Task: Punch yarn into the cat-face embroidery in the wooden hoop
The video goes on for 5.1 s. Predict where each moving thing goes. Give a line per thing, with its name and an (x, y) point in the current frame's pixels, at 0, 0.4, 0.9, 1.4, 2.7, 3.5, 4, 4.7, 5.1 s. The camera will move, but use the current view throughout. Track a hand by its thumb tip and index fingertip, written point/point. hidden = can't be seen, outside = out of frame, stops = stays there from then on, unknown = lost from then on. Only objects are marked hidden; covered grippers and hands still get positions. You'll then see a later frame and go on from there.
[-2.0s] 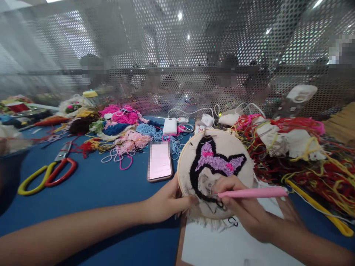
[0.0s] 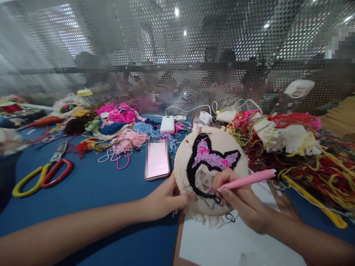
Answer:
pink punch needle: (247, 180) (231, 192) (228, 209) (245, 184) (231, 210) (235, 204) (241, 184) (242, 175) (231, 199)
right hand: (221, 188)/(218, 192) (209, 196)/(209, 199) (202, 201)/(202, 198) (218, 190)/(218, 193) (206, 201)/(207, 203) (209, 201)/(208, 202) (216, 191)/(214, 194) (219, 183)/(220, 189) (209, 197)/(209, 201)

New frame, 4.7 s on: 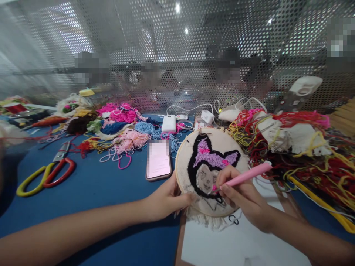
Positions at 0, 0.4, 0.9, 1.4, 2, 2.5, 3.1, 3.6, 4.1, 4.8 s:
pink punch needle: (246, 176) (234, 200) (236, 200) (250, 185) (251, 182) (229, 219) (241, 180) (246, 174) (244, 180) (244, 170)
right hand: (222, 184)/(222, 190) (211, 198)/(211, 202) (210, 199)/(208, 200) (222, 191)/(218, 195) (224, 189)/(220, 194) (207, 203)/(206, 205) (219, 188)/(219, 194) (225, 181)/(224, 188) (220, 187)/(219, 193) (223, 180)/(223, 188)

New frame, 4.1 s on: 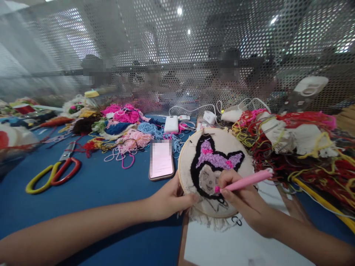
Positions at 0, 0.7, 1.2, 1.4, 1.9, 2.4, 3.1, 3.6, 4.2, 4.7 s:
pink punch needle: (247, 181) (248, 170) (250, 170) (249, 171) (236, 202) (236, 200) (241, 188) (246, 173) (248, 171) (247, 175)
right hand: (223, 188)/(222, 194) (227, 181)/(226, 189) (227, 180)/(227, 188) (226, 182)/(226, 189) (214, 201)/(213, 205) (214, 198)/(214, 202) (218, 194)/(217, 198) (224, 182)/(223, 189) (227, 179)/(226, 187) (225, 183)/(224, 192)

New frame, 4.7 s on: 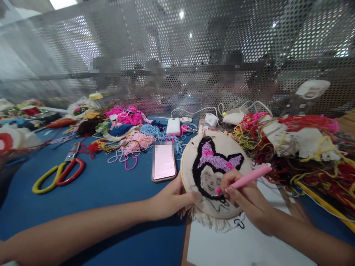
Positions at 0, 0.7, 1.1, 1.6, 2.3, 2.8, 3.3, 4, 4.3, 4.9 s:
wooden embroidery hoop with cat-face design: (217, 174) (216, 172) (214, 172) (212, 172) (213, 171) (212, 170) (213, 171) (213, 170) (211, 169) (211, 169)
pink punch needle: (250, 177) (245, 204) (250, 218) (246, 214) (238, 195) (246, 177) (249, 170) (241, 190) (247, 204) (239, 203)
left hand: (202, 196)/(198, 178) (201, 193)/(196, 177) (200, 191)/(194, 179) (200, 192)/(194, 182) (200, 193)/(196, 180) (200, 192)/(195, 181) (199, 192)/(194, 179) (200, 192)/(194, 178) (197, 188)/(191, 184) (198, 191)/(192, 185)
right hand: (228, 185)/(227, 194) (220, 199)/(217, 204) (217, 201)/(214, 206) (215, 199)/(212, 205) (213, 195)/(222, 199) (220, 187)/(221, 191) (224, 178)/(226, 185) (217, 192)/(219, 198) (217, 196)/(214, 203) (217, 196)/(219, 199)

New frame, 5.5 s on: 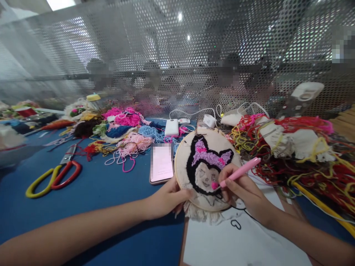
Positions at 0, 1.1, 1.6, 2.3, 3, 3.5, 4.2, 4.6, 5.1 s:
wooden embroidery hoop with cat-face design: (208, 170) (208, 170) (208, 170) (208, 170) (208, 171) (208, 171) (208, 173) (207, 179) (212, 174)
pink punch needle: (241, 171) (240, 182) (234, 189) (245, 168) (244, 172) (242, 202) (237, 207) (232, 185) (224, 183)
left hand: (195, 192)/(188, 189) (196, 191)/(187, 192) (198, 193)/(189, 193) (195, 192)/(187, 190) (197, 194)/(191, 184) (196, 193)/(193, 181) (203, 202)/(202, 175) (200, 183)/(204, 175) (204, 200)/(203, 180)
right hand: (224, 177)/(224, 184) (221, 189)/(222, 195) (218, 193)/(215, 195) (227, 175)/(227, 181) (226, 181)/(225, 185) (218, 195)/(215, 199) (215, 200)/(214, 200) (213, 190)/(214, 192) (211, 191)/(211, 191)

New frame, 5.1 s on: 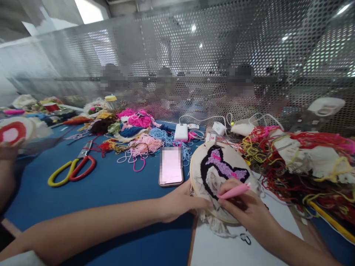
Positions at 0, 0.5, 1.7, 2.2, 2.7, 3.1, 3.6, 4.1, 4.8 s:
pink punch needle: (235, 192) (248, 201) (258, 196) (268, 193) (265, 193) (257, 218) (253, 198) (271, 193) (256, 204)
left hand: (215, 207)/(213, 187) (216, 217)/(222, 198) (219, 213)/(219, 196) (217, 211)/(217, 195) (215, 210)/(215, 193) (215, 210)/(210, 197) (216, 213)/(213, 205) (215, 209)/(213, 206) (214, 211)/(210, 205)
right hand: (221, 199)/(221, 199) (227, 206)/(225, 206) (234, 200)/(229, 202) (241, 198)/(236, 201) (238, 195)/(233, 196) (230, 207)/(224, 206) (230, 202)/(227, 202) (243, 196)/(240, 195) (229, 202)/(227, 200)

